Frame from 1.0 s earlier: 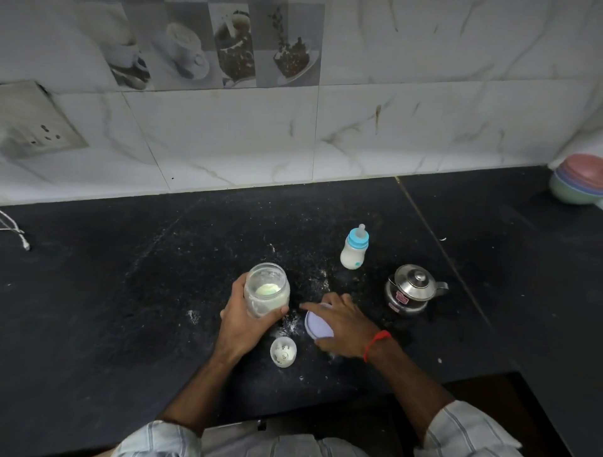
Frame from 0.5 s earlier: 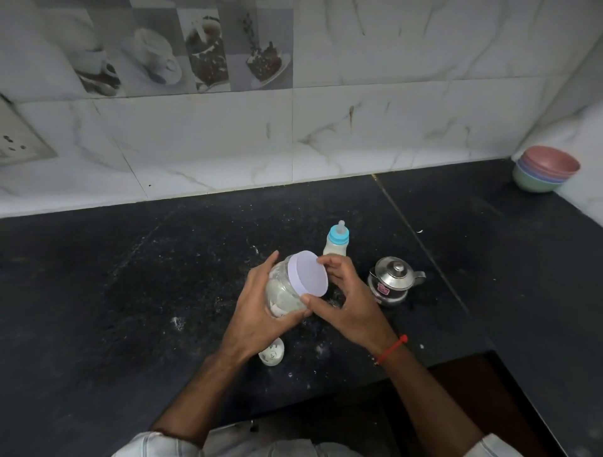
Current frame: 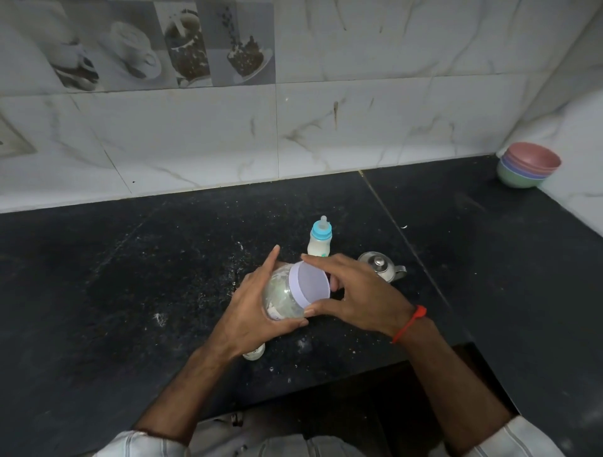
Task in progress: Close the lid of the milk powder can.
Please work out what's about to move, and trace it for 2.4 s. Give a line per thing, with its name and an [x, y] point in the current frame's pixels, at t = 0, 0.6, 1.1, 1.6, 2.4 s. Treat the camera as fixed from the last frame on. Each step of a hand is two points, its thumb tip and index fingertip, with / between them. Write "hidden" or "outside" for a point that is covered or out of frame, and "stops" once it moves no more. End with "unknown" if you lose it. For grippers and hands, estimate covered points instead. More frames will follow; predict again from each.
clear milk powder jar: [285, 293] [286, 282] [295, 303] [300, 271] [265, 243]
lavender jar lid: [310, 285] [311, 269] [323, 293] [316, 252] [262, 231]
small steel kettle: [378, 271] [378, 271] [378, 271] [370, 264] [358, 254]
left hand: [308, 326]/[278, 247] [312, 319]/[274, 235] [317, 336]/[301, 258] [327, 296]/[296, 240] [282, 258]/[249, 229]
right hand: [304, 304]/[303, 257] [320, 290]/[344, 280] [306, 297]/[308, 260] [314, 258]/[316, 219] [358, 264]/[373, 228]

